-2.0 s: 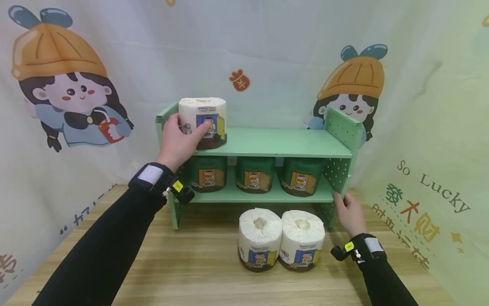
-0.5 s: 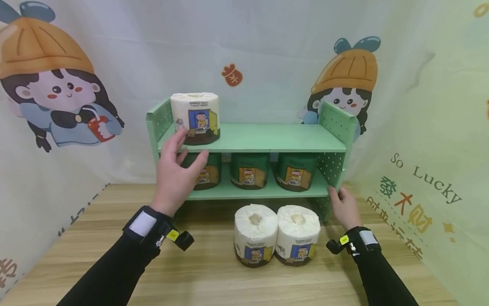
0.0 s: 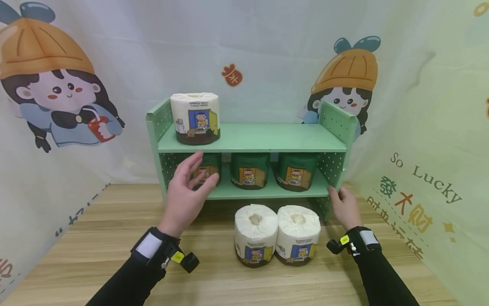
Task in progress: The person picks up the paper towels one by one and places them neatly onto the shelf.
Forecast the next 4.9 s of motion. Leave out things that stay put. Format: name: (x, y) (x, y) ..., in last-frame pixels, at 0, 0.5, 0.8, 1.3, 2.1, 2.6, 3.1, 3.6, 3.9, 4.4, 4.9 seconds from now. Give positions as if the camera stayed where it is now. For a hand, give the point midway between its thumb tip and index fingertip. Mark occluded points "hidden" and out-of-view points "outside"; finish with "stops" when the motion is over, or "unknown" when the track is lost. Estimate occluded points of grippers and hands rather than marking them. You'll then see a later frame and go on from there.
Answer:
left hand: (207, 163) (221, 184) (227, 193) (239, 212) (242, 222) (244, 225) (244, 225) (242, 222) (242, 220) (243, 219) (244, 216)

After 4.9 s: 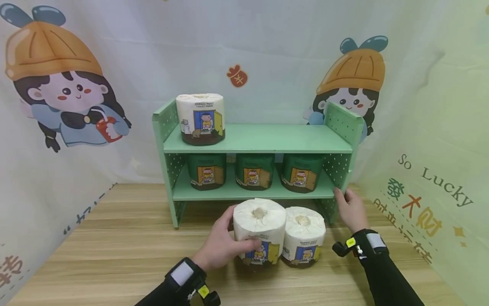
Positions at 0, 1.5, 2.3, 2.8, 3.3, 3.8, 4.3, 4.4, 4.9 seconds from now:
white wrapped paper roll: (259, 232) (259, 136) (257, 126) (256, 121) stops
left hand: (248, 217) (246, 127) (243, 121) (242, 118) (240, 117) (240, 127) (251, 152) (255, 160) (269, 186)

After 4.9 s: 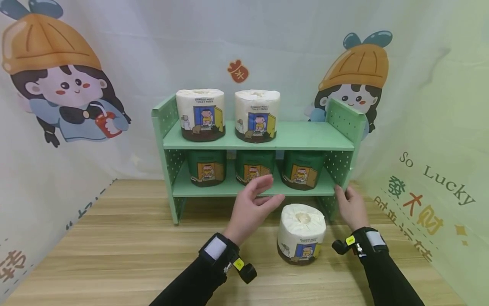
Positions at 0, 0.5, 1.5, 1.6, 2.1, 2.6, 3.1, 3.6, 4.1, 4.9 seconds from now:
white wrapped paper roll: (301, 235) (301, 235) (301, 235) (301, 236) (300, 236) (299, 237) (301, 231) (302, 231) (303, 229) (302, 213)
left hand: (269, 184) (277, 202) (285, 219) (285, 220) (285, 221) (285, 222) (286, 218) (288, 217) (286, 214) (285, 198)

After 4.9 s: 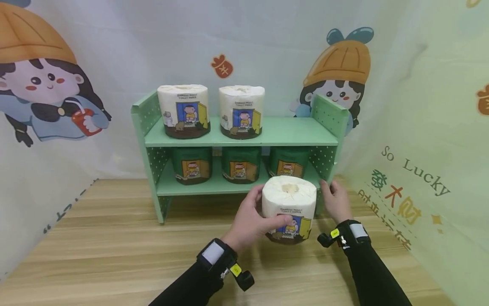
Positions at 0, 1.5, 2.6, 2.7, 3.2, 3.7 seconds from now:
white wrapped paper roll: (289, 209) (295, 129) (298, 116) stops
left hand: (272, 194) (278, 121) (283, 117) stops

